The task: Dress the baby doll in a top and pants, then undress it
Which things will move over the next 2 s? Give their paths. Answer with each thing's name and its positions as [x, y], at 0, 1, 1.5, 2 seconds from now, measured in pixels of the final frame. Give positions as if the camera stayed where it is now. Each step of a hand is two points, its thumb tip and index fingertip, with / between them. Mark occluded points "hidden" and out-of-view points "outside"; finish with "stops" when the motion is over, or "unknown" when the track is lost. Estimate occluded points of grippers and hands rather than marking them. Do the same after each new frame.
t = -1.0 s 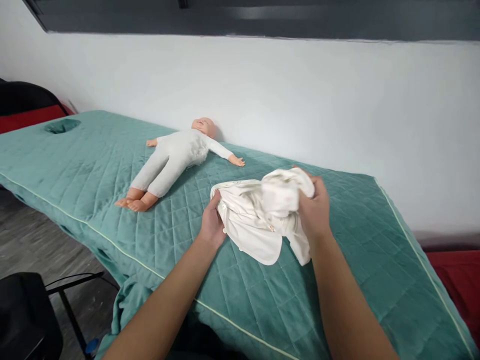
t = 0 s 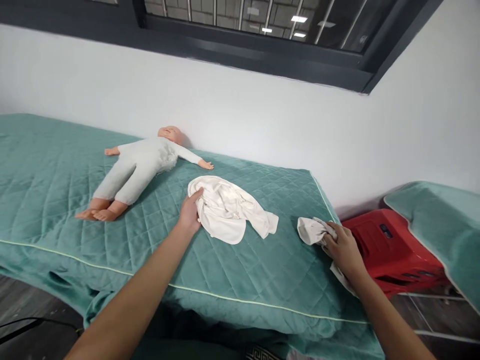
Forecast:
white printed baby top: [227, 208] [248, 202] [265, 189] [259, 222]
white printed baby pants: [316, 214] [367, 284] stops
left hand: [206, 188]/[207, 185] [257, 122]/[267, 132] [212, 162]/[215, 157] [211, 174]/[205, 167]

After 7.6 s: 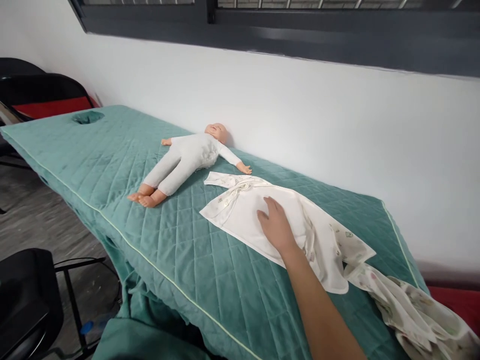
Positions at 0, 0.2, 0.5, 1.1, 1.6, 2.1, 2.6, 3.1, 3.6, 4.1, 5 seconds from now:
white printed baby top: [283, 222] [283, 222] [281, 219] [285, 222] [283, 224] [282, 225] [282, 224] [282, 223] [279, 220] [279, 221] [271, 222]
right hand: [261, 209]/[265, 197] [242, 191]/[249, 184] [245, 187]/[248, 180] [254, 197]/[258, 187] [264, 198]/[265, 187] [258, 186]/[257, 174] [253, 192]/[247, 188] [245, 195]/[252, 177] [241, 196]/[239, 189] [244, 195]/[251, 186] [330, 215]/[330, 207]

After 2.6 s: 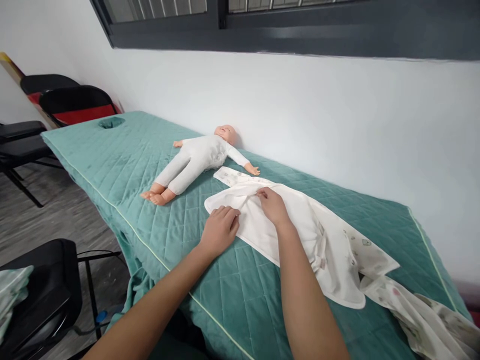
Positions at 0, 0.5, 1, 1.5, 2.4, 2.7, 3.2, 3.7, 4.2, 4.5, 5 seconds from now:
white printed baby top: [291, 228] [291, 227] [288, 224] [288, 225] [279, 225] [281, 226] [279, 224] [278, 226] [276, 221] stops
left hand: [236, 216]/[239, 217] [238, 214]/[236, 211] [235, 210]/[233, 214] [236, 213]/[236, 217] [237, 217]/[238, 220] [236, 218]/[237, 222] [236, 219]/[237, 222] [238, 219]/[237, 222] [244, 222]/[253, 213] [271, 208]/[271, 195] [263, 191]/[265, 181]
right hand: [261, 194]/[255, 190] [253, 196]/[260, 178] [248, 198]/[247, 191] [252, 197]/[259, 188] [345, 221]/[346, 212] [370, 241]/[370, 235] [379, 253]/[382, 266] [369, 242]/[366, 233] [289, 220]/[306, 212] [297, 213]/[315, 209] [303, 214]/[323, 214]

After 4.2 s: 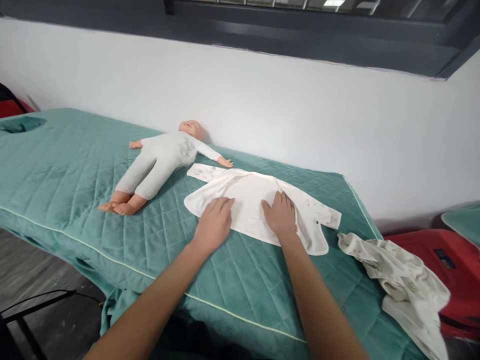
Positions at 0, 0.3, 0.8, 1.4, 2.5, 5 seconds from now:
baby doll with white cloth body: [168, 152] [168, 152] [168, 152] [168, 152] [168, 152] [265, 190]
left hand: [228, 211]/[235, 201] [249, 194]/[247, 183] [240, 180]/[240, 170] [240, 182]/[241, 173] [229, 237]/[234, 220] [245, 181]/[246, 179]
right hand: [266, 201]/[278, 192] [272, 194]/[285, 188] [276, 194]/[291, 190] [281, 195]/[289, 190] [262, 235]/[274, 220] unknown

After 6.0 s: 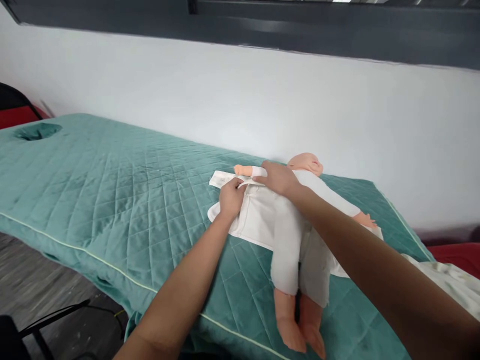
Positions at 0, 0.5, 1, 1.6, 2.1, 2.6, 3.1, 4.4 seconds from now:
baby doll with white cloth body: [301, 207] [320, 213] [317, 208] [315, 206] [314, 209] [313, 209] [301, 207] [286, 206]
white printed baby top: [259, 215] [269, 221] [266, 221] [267, 223] [269, 218] [265, 219] [262, 221] [275, 202]
left hand: [245, 184]/[246, 186] [240, 183]/[240, 180] [251, 186]/[252, 189] [262, 192]/[262, 197] [248, 186]/[247, 189] [253, 195]/[251, 198] [276, 176]/[274, 181] [275, 233]/[269, 243]
right hand: [254, 176]/[262, 173] [257, 192]/[267, 189] [253, 190]/[263, 185] [263, 188]/[264, 186] [305, 178]/[305, 176] [341, 198]/[343, 214] [332, 200]/[331, 202] [311, 203]/[307, 194]

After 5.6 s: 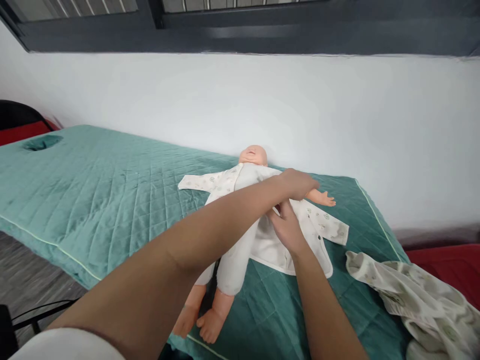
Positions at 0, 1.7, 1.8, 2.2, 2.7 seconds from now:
baby doll with white cloth body: [244, 195] [245, 207] [244, 207] [238, 205] [238, 205]
white printed baby top: [264, 232] [276, 212] [268, 212] [247, 206] [245, 205]
left hand: [298, 195]/[307, 196] [272, 196]/[268, 195] [270, 189]/[264, 189] [264, 185]/[270, 174] [236, 170]/[239, 166]
right hand: [264, 203]/[265, 189] [273, 207]/[272, 192] [267, 209]/[266, 190] [251, 220]/[245, 201] [264, 208]/[263, 201]

